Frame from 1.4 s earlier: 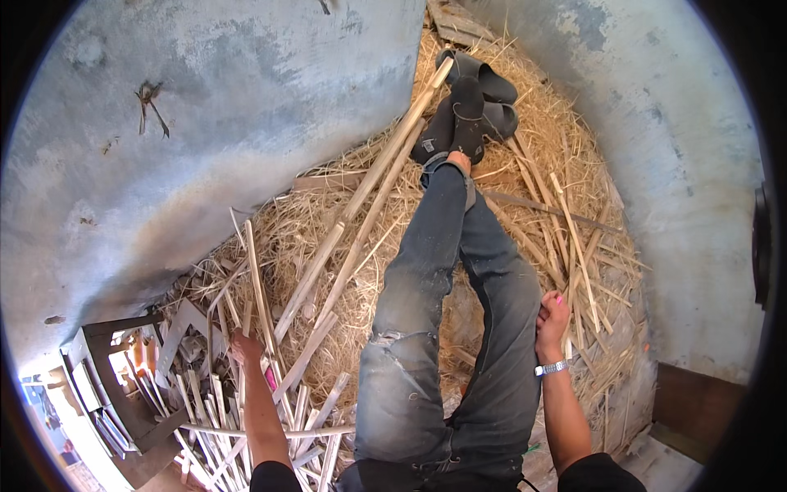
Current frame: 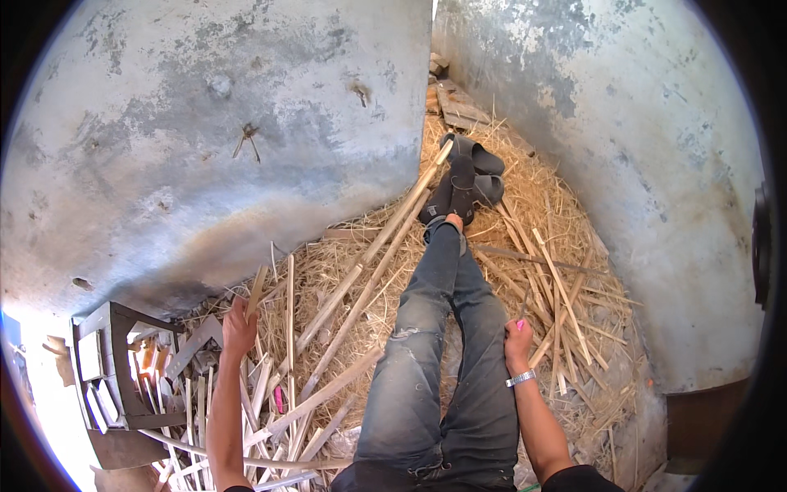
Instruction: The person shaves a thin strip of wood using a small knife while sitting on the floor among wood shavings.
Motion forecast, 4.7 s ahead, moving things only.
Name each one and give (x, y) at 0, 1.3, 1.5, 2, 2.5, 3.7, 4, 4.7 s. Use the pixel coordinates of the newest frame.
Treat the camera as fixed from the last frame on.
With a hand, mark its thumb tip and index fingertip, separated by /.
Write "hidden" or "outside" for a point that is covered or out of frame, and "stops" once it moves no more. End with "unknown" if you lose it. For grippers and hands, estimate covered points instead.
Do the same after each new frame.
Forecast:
long thin bamboo strip: (251, 307) (218, 104) (373, 244) (415, 335) (385, 348) (383, 346) (386, 353) (359, 422)
small knife with pink handle: (521, 320) (515, 313) (514, 313) (509, 316) (513, 317) (408, 347) (410, 346) (520, 242)
right hand: (508, 322)/(509, 326) (505, 317)/(505, 322) (502, 315)/(503, 320) (498, 319)/(498, 320) (501, 318)/(501, 322) (408, 355)/(426, 362) (409, 354)/(429, 354) (520, 242)/(518, 268)

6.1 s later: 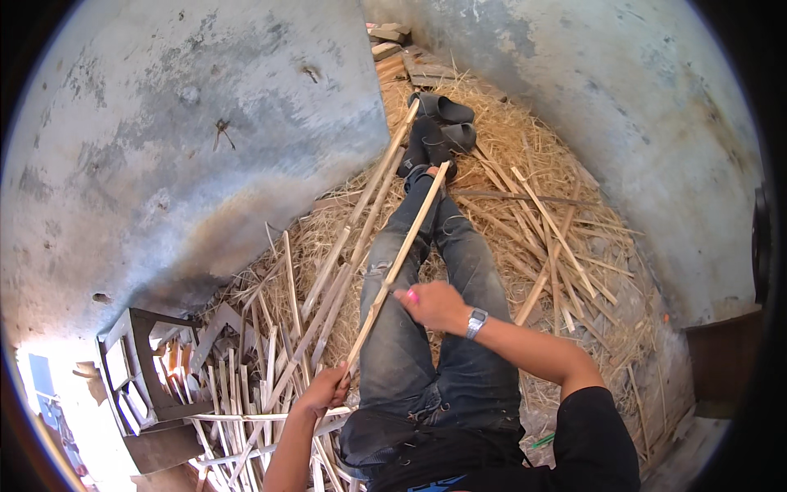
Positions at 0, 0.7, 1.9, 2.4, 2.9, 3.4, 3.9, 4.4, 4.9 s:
long thin bamboo strip: (385, 288) (372, 306) (372, 313) (372, 313) (382, 293) (358, 352) (367, 340) (386, 312) (347, 344)
small knife with pink handle: (407, 295) (426, 225) (443, 185) (430, 228) (406, 292) (454, 244) (398, 297) (407, 301) (429, 242)
left hand: (342, 362)/(340, 387) (336, 370)/(336, 395) (341, 369)/(344, 391) (342, 365)/(342, 389) (356, 351)/(358, 378) (319, 400)/(313, 423) (336, 379)/(328, 401) (357, 355)/(345, 380) (312, 418)/(304, 437)
right hand: (398, 295)/(420, 305) (423, 232)/(443, 239) (449, 188)/(447, 184) (439, 232)/(429, 216) (416, 294)/(407, 279) (459, 248)/(455, 231) (409, 298)/(395, 284) (422, 308)/(413, 291) (440, 251)/(431, 233)

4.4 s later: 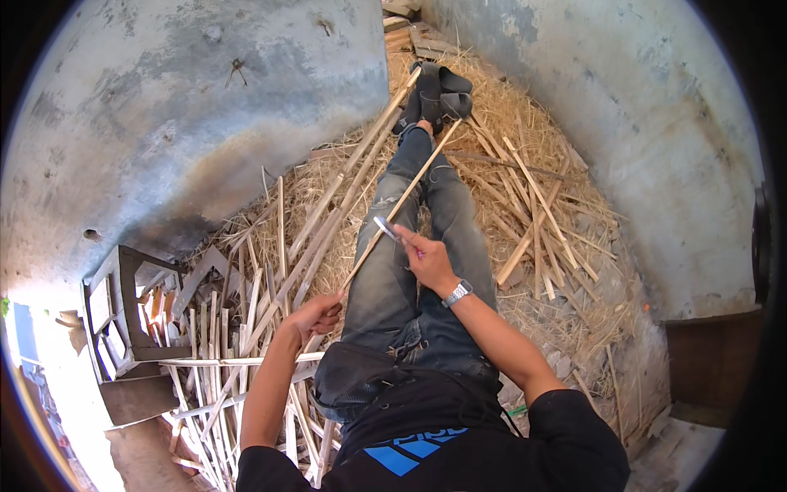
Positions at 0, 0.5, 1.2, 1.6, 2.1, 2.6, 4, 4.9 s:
long thin bamboo strip: (371, 246) (330, 279) (339, 248) (346, 255) (354, 250) (355, 252) (345, 255) (343, 256)
small knife with pink handle: (392, 234) (417, 181) (338, 250) (406, 154) (349, 247) (421, 160) (462, 162) (450, 170)
left hand: (340, 288)/(325, 313) (289, 353)/(279, 375) (309, 317)/(298, 344) (319, 314)/(307, 334) (327, 314)/(314, 336) (323, 308)/(310, 317) (317, 306)/(301, 314) (317, 303)/(302, 312)
right hand: (406, 243)/(398, 225) (426, 191)/(419, 173) (365, 262)/(345, 247) (418, 165)/(411, 146) (374, 259)/(354, 241) (427, 172)/(423, 155) (459, 163)/(462, 148) (448, 175)/(448, 160)

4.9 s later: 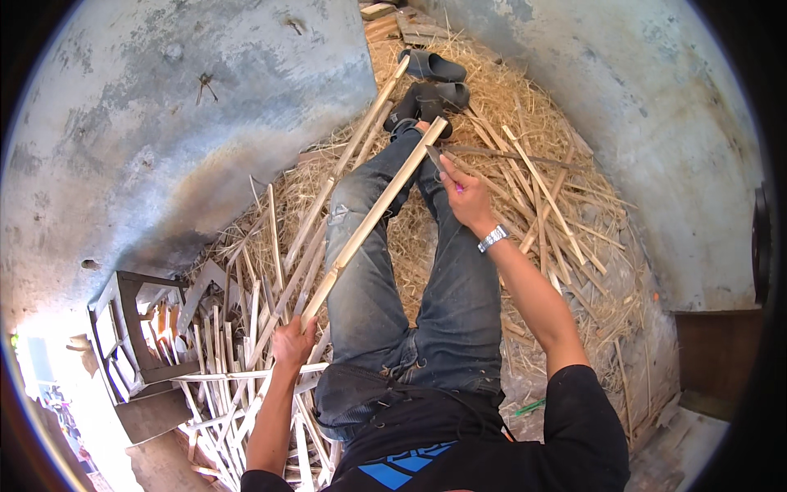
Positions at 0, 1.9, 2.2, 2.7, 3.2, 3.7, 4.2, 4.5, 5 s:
long thin bamboo strip: (338, 267) (352, 237) (349, 242) (355, 257) (353, 258) (337, 294) (336, 291) (337, 288) (338, 284)
small knife with pink handle: (445, 171) (405, 187) (366, 248) (418, 212) (416, 205) (446, 215) (460, 211) stops
left hand: (315, 318)/(300, 327) (330, 297)/(315, 310) (331, 299)/(316, 312) (333, 311)/(318, 324) (328, 318)/(314, 331) (305, 345)/(289, 357) (300, 341)/(283, 350) (300, 337)/(285, 344) (299, 333)/(287, 338)
right hand: (443, 177)/(443, 159) (402, 207)/(398, 186) (378, 259)/(370, 241) (392, 224)/(422, 188) (401, 207)/(426, 177) (445, 214)/(449, 189) (457, 214)/(458, 191) (460, 216)/(463, 192) (458, 217)/(457, 195)

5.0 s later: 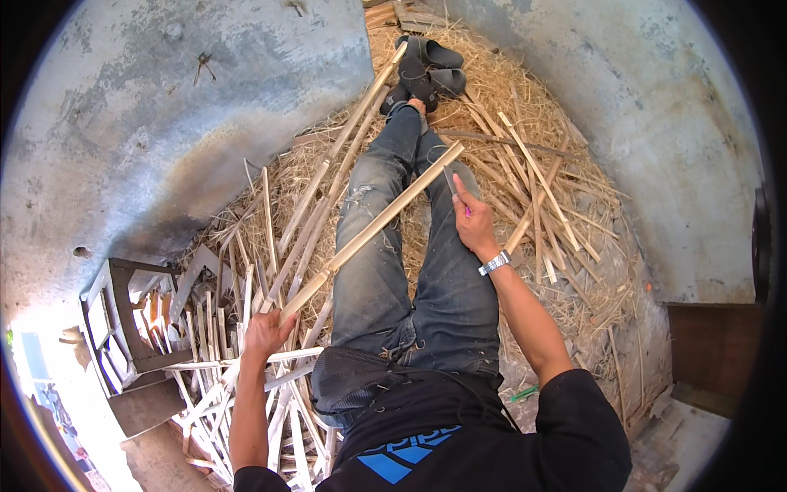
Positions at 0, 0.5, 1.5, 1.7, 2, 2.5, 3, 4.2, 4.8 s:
long thin bamboo strip: (333, 266) (337, 263) (369, 222) (353, 252) (353, 253) (365, 242) (394, 210) (388, 217) (388, 214)
small knife with pink handle: (457, 196) (453, 197) (433, 211) (460, 202) (455, 204) (444, 206) (422, 225) (435, 211) (420, 228)
left hand: (294, 316)/(281, 321) (295, 315)/(286, 320) (331, 279)/(311, 288) (314, 302)/(296, 311) (312, 305)/(295, 313) (328, 295)/(312, 308) (361, 264)/(341, 282) (354, 272)/(333, 288) (357, 270)/(337, 286)
right hand: (456, 199)/(455, 177) (452, 201)/(451, 178) (432, 213)/(429, 189) (456, 202)/(457, 179) (451, 206)/(451, 184) (443, 212)/(441, 191) (424, 231)/(416, 212) (432, 218)/(430, 195) (419, 234)/(410, 215)

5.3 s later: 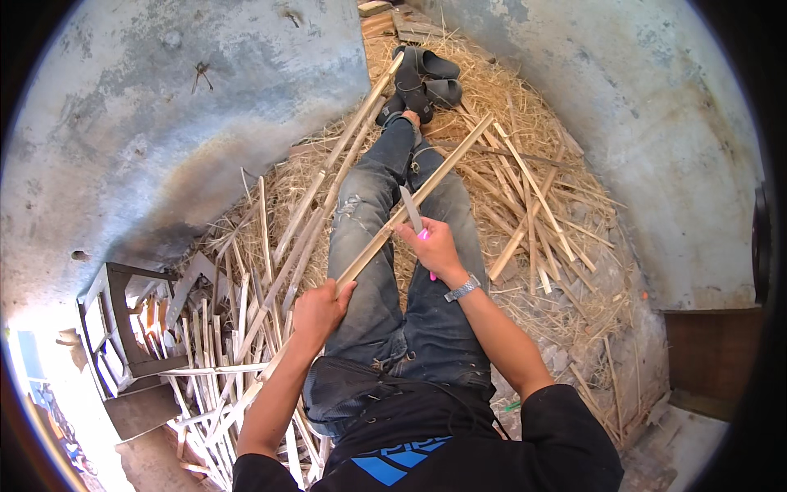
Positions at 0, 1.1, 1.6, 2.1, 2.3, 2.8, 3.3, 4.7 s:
long thin bamboo strip: (384, 232) (378, 225) (379, 225) (378, 223) (381, 220) (378, 218) (380, 219) (348, 258)
small knife with pink handle: (417, 221) (405, 217) (396, 210) (425, 202) (437, 193) (398, 219) (407, 208) (412, 204)
left hand: (353, 286)/(330, 298) (351, 280)/(333, 294) (351, 280)/(332, 295) (348, 277)/(332, 299) (348, 276)/(333, 299) (339, 271)/(331, 304) (342, 272)/(333, 304) (315, 318)/(304, 343)
right hand: (400, 226)/(404, 231) (388, 228)/(398, 223) (384, 219)/(385, 221) (410, 203)/(406, 209) (436, 190)/(421, 191) (400, 229)/(403, 219) (403, 209)/(420, 233) (399, 200)/(421, 225)

